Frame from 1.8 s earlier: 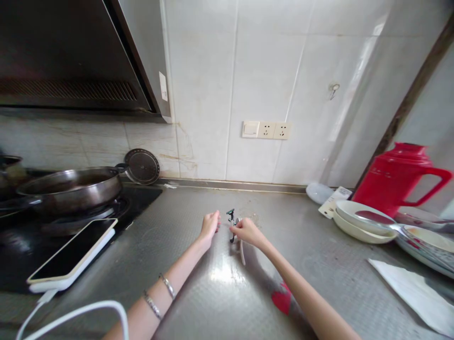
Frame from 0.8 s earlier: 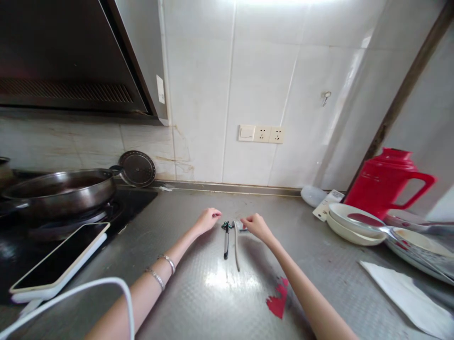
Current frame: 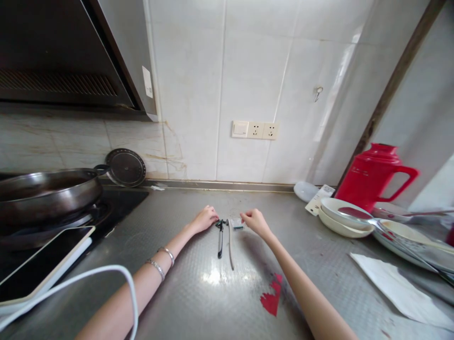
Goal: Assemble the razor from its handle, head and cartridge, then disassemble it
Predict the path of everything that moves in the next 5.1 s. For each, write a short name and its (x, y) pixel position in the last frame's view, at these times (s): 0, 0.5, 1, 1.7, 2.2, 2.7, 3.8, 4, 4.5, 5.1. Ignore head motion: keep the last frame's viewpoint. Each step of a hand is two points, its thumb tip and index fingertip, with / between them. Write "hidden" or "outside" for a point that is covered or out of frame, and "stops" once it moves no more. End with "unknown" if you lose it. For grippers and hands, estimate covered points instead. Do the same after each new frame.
razor blade cartridge: (221, 222) (228, 208) (230, 211) (231, 211) (232, 213) (229, 209) (239, 222) stops
left hand: (218, 218)/(220, 221) (223, 208)/(225, 210) (226, 211)/(229, 214) (229, 210)/(231, 211) (234, 213)/(231, 218) (226, 209)/(226, 212) (225, 208)/(226, 211) (225, 207)/(226, 211) (226, 208)/(226, 211) (226, 241)/(219, 246)
right hand: (242, 215)/(242, 225) (239, 211)/(236, 207) (234, 214)/(231, 212) (235, 212)/(233, 210) (233, 216)/(229, 214) (236, 214)/(234, 212) (243, 223)/(242, 223) (243, 223)/(242, 223) (244, 222)/(242, 221) (246, 219)/(242, 219)

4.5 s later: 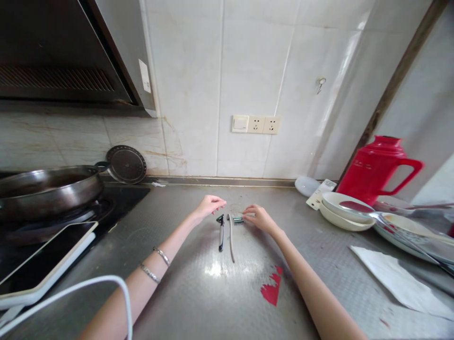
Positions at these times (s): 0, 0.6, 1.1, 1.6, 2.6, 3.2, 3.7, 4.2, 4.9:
black and silver razor handle: (221, 233) (222, 229) (222, 226) (239, 217) (288, 228) (291, 230) stops
white toothbrush: (231, 238) (231, 238) (231, 238) (231, 236) (232, 232) (236, 226) (263, 226) (304, 224) (297, 231)
left hand: (226, 203)/(226, 206) (227, 235)/(219, 240) (223, 232)/(220, 237) (240, 224)/(235, 226) (235, 237)/(229, 238) (236, 231)/(233, 236) (262, 237)/(257, 238) (243, 222)/(241, 216) (235, 223)/(237, 210)
right hand: (244, 217)/(242, 215) (246, 213)/(242, 214) (243, 209)/(241, 209) (238, 213)/(240, 220) (287, 225)/(287, 229) (282, 219)/(286, 224) (258, 220)/(260, 227) (298, 216)/(298, 223) (297, 225)/(295, 228)

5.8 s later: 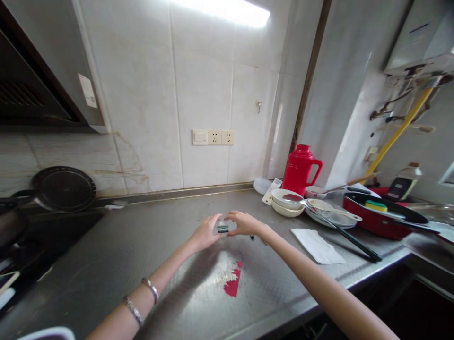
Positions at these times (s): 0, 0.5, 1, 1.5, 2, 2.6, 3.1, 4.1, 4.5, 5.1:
black and silver razor handle: (252, 236) (252, 236) (252, 236) (252, 236) (252, 236) (252, 236) (252, 236) (252, 236) (252, 236) (247, 221)
clear plastic cartridge case: (223, 227) (261, 219) (262, 222) stops
left hand: (220, 235)/(223, 217) (180, 225)/(183, 221) (171, 228)/(175, 224) (170, 229)/(173, 224) (173, 233)/(175, 228) (173, 233)/(175, 227) (173, 233)/(175, 227) (197, 247)/(200, 252) (231, 232)/(232, 235) (253, 229)/(247, 227)
right hand: (229, 237)/(224, 221) (268, 226)/(260, 213) (269, 229)/(260, 217) (233, 211)/(237, 214) (199, 233)/(199, 226) (200, 232)/(199, 226) (200, 232)/(200, 228) (243, 218)/(240, 216) (265, 229)/(263, 230) (264, 231)/(264, 234)

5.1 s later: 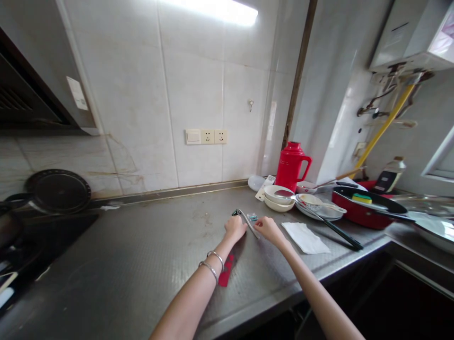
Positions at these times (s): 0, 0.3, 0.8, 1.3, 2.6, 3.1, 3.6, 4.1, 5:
black and silver razor handle: (238, 217) (239, 217) (204, 218) (177, 230) (179, 232) (179, 233) (181, 234) stops
white toothbrush: (250, 224) (250, 224) (249, 222) (248, 223) (191, 238) stops
clear plastic cartridge case: (253, 218) (253, 218) (253, 218) (253, 218) (253, 218) (253, 218) (253, 218) (235, 217) (202, 228)
left hand: (245, 224)/(240, 223) (245, 225)/(240, 224) (207, 224)/(204, 228) (179, 237)/(176, 242) (182, 236)/(179, 242) (182, 236)/(179, 243) (182, 234)/(178, 243) (168, 227)/(167, 235) (166, 230)/(165, 225)
right hand: (256, 226)/(255, 229) (256, 225)/(255, 228) (250, 224)/(253, 226) (249, 224)/(251, 226) (191, 238)/(195, 238) (221, 220)/(219, 218) (258, 222)/(251, 212) (237, 221)/(233, 212) (213, 216)/(210, 213)

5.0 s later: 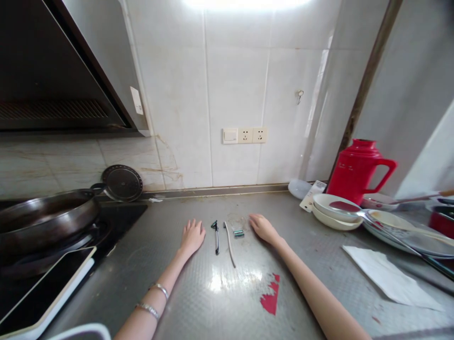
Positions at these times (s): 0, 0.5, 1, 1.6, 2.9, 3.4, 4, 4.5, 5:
black and silver razor handle: (216, 237) (216, 237) (216, 237) (213, 232) (205, 230) (205, 227) (213, 224) stops
white toothbrush: (230, 245) (230, 245) (230, 245) (230, 245) (230, 245) (230, 245) (229, 243) (235, 211) (236, 215)
left hand: (203, 228)/(201, 222) (202, 229)/(201, 222) (210, 226)/(209, 228) (214, 223)/(214, 231) (207, 217)/(207, 227) (206, 216)/(212, 221) (217, 217)/(217, 216) (218, 224)/(216, 222) (220, 227)/(218, 227)
right hand: (250, 221)/(247, 217) (253, 223)/(249, 219) (253, 223)/(249, 220) (253, 223)/(249, 220) (253, 223)/(250, 220) (254, 222)/(250, 218) (226, 244)/(231, 247) (242, 216)/(239, 215) (243, 218)/(238, 215)

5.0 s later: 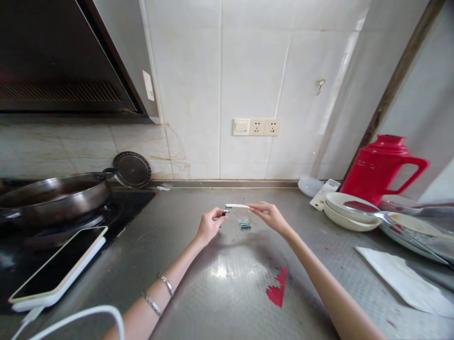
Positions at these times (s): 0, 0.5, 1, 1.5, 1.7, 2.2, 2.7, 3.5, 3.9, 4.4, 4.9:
black and silver razor handle: (219, 216) (218, 217) (219, 217) (218, 217) (218, 217) (218, 216) (218, 217) (220, 212) (218, 207) (220, 208) (222, 208)
white toothbrush: (245, 206) (240, 210) (244, 207) (244, 207) (243, 208) (245, 208) (240, 210) (251, 198) (243, 210) (241, 227) (242, 221)
left hand: (227, 217)/(225, 217) (227, 217)/(225, 217) (228, 218)/(225, 218) (228, 217)/(225, 217) (227, 216)/(224, 217) (227, 217)/(224, 217) (228, 217)/(225, 218) (225, 214)/(221, 213) (217, 208)/(222, 212) (222, 212)/(224, 213) (223, 213)/(225, 214)
right hand: (252, 210)/(246, 206) (250, 211)/(245, 207) (251, 211)/(246, 207) (251, 211)/(246, 207) (252, 212)/(246, 208) (252, 212)/(246, 208) (250, 212)/(244, 208) (254, 207)/(250, 200) (244, 220)/(242, 211) (239, 235)/(239, 223) (238, 230)/(238, 220)

